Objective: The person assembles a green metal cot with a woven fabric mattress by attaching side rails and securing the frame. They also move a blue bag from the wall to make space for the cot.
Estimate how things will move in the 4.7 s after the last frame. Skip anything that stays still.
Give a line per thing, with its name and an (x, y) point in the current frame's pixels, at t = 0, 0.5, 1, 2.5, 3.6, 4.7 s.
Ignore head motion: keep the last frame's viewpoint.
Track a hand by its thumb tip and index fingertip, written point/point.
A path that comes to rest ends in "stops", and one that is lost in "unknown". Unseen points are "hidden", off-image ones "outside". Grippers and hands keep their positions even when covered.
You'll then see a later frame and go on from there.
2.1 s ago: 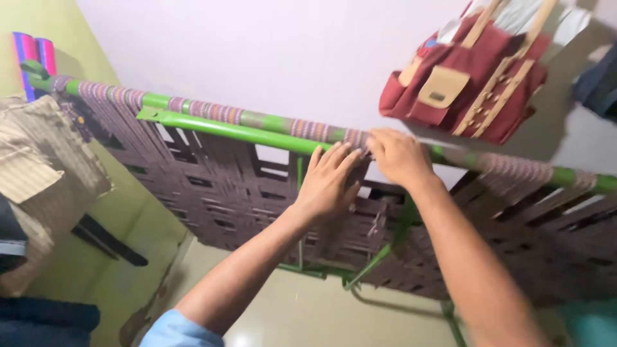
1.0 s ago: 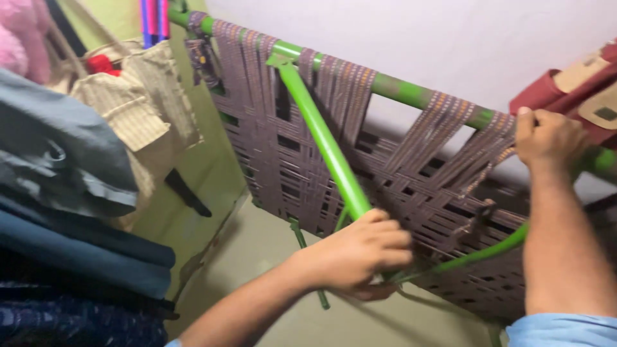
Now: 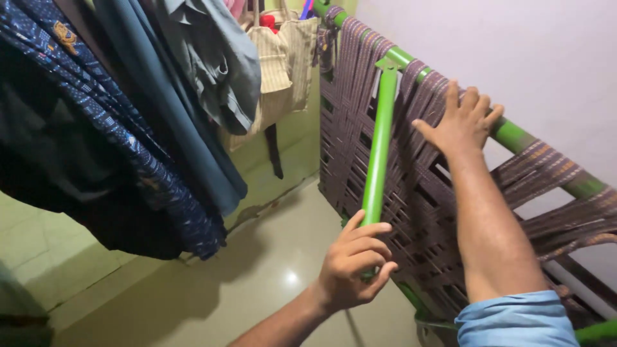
green metal cot with woven straps: (434, 222) (424, 216) (412, 210) (455, 201) (434, 178) (453, 189)
left hand: (395, 272)/(382, 274) (377, 276)/(378, 272) (319, 251)/(319, 251) (385, 126)/(376, 105) (341, 90)/(320, 85) (347, 76)/(338, 77)
right hand: (417, 121)/(459, 80) (405, 123)/(447, 82) (403, 118)/(438, 75) (419, 118)/(448, 97) (433, 118)/(454, 99) (429, 119)/(447, 89)

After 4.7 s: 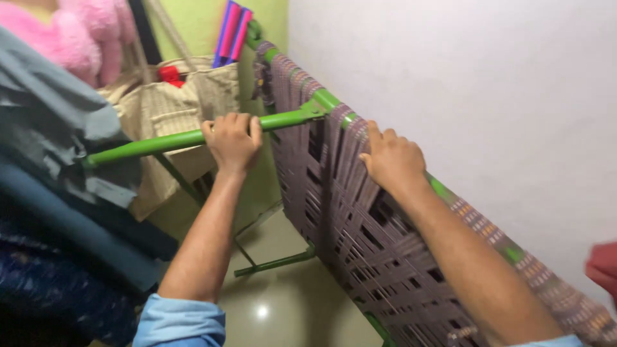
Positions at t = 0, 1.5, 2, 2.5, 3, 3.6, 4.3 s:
green metal cot with woven straps: (395, 246) outside outside outside outside outside outside

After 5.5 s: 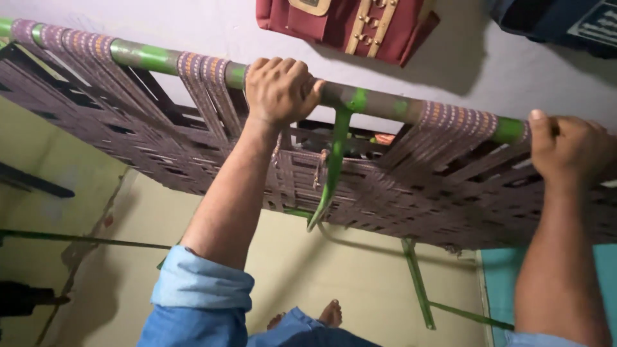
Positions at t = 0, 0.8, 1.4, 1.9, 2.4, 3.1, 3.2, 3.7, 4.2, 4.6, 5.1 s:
green metal cot with woven straps: (308, 169) (369, 200) (477, 221) (431, 181) (359, 176) (275, 162) (278, 152) (307, 153) (329, 176) (345, 155) (376, 117)
left hand: (322, 80)/(301, 80) (523, 209)/(546, 169) outside/(609, 145) outside (333, 119)/(312, 81) outside outside outside (224, 162)/(225, 156) (348, 117)/(347, 110) (387, 97)/(354, 92)
right hand: (535, 122)/(545, 132) outside outside outside (602, 181)/outside (264, 88)/(303, 68) (266, 90)/(305, 68) (278, 96)/(311, 71) (359, 121)/(372, 88) (436, 131)/(462, 106) (480, 119)/(493, 109)

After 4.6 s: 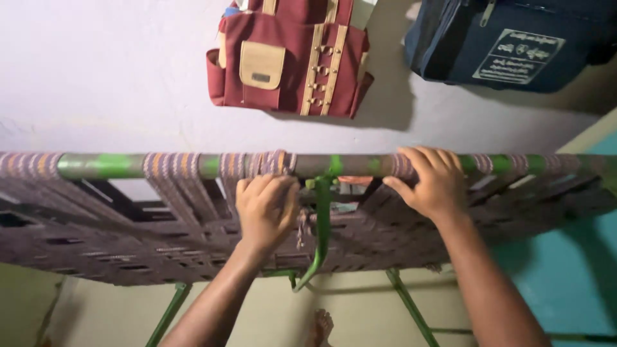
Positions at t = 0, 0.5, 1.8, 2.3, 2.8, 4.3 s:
green metal cot with woven straps: (304, 222) (326, 176) (336, 158) (314, 152) (304, 150) (305, 181)
left hand: (297, 185)/(294, 179) (331, 157)/(300, 156) (331, 137)/(296, 139) (334, 119)/(297, 118) (334, 119)/(295, 120) (322, 106)/(287, 109)
right hand: (385, 178)/(402, 151) (421, 159)/(430, 147) (420, 135)/(432, 131) (414, 107)/(420, 116) (355, 104)/(363, 112) (368, 100)/(377, 112)

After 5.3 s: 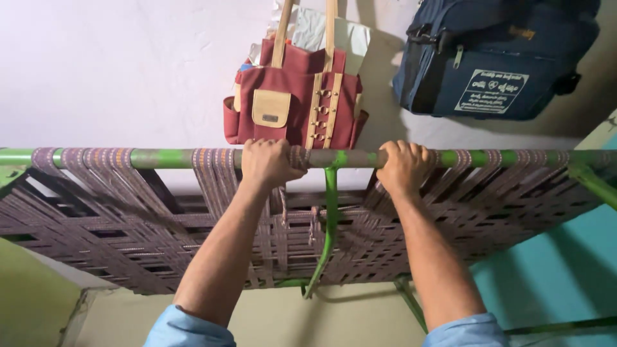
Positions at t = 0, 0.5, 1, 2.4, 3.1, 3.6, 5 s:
green metal cot with woven straps: (313, 227) (308, 270) (313, 301) (302, 259) (303, 255) (305, 254) outside
left hand: (300, 171)/(284, 155) (298, 218)/(276, 193) (301, 248)/(273, 222) (311, 206)/(294, 184) (304, 212)/(285, 187) (303, 213)/(283, 192) (291, 305)/(262, 285)
right hand: (386, 161)/(383, 151) (393, 202)/(389, 189) (391, 226)/(394, 208) (389, 189)/(399, 179) (441, 182)/(442, 185) (440, 178)/(435, 184) (399, 257)/(398, 263)

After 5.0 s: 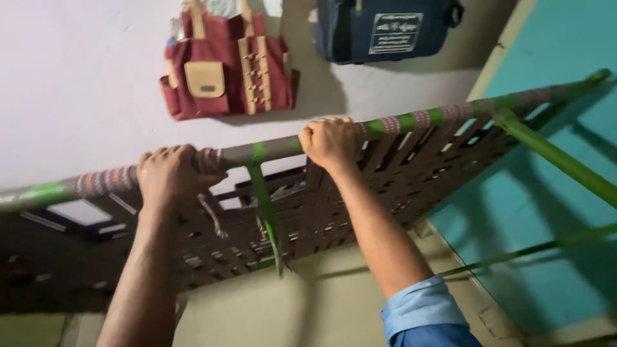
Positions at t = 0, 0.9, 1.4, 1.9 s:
green metal cot with woven straps: (265, 217) (242, 279) (248, 345) outside
left hand: (224, 177)/(196, 164) (223, 237)/(190, 221) (225, 315)/(196, 314) outside
right hand: (308, 127)/(313, 136) (344, 176)/(349, 182) (381, 244)/(383, 253) outside

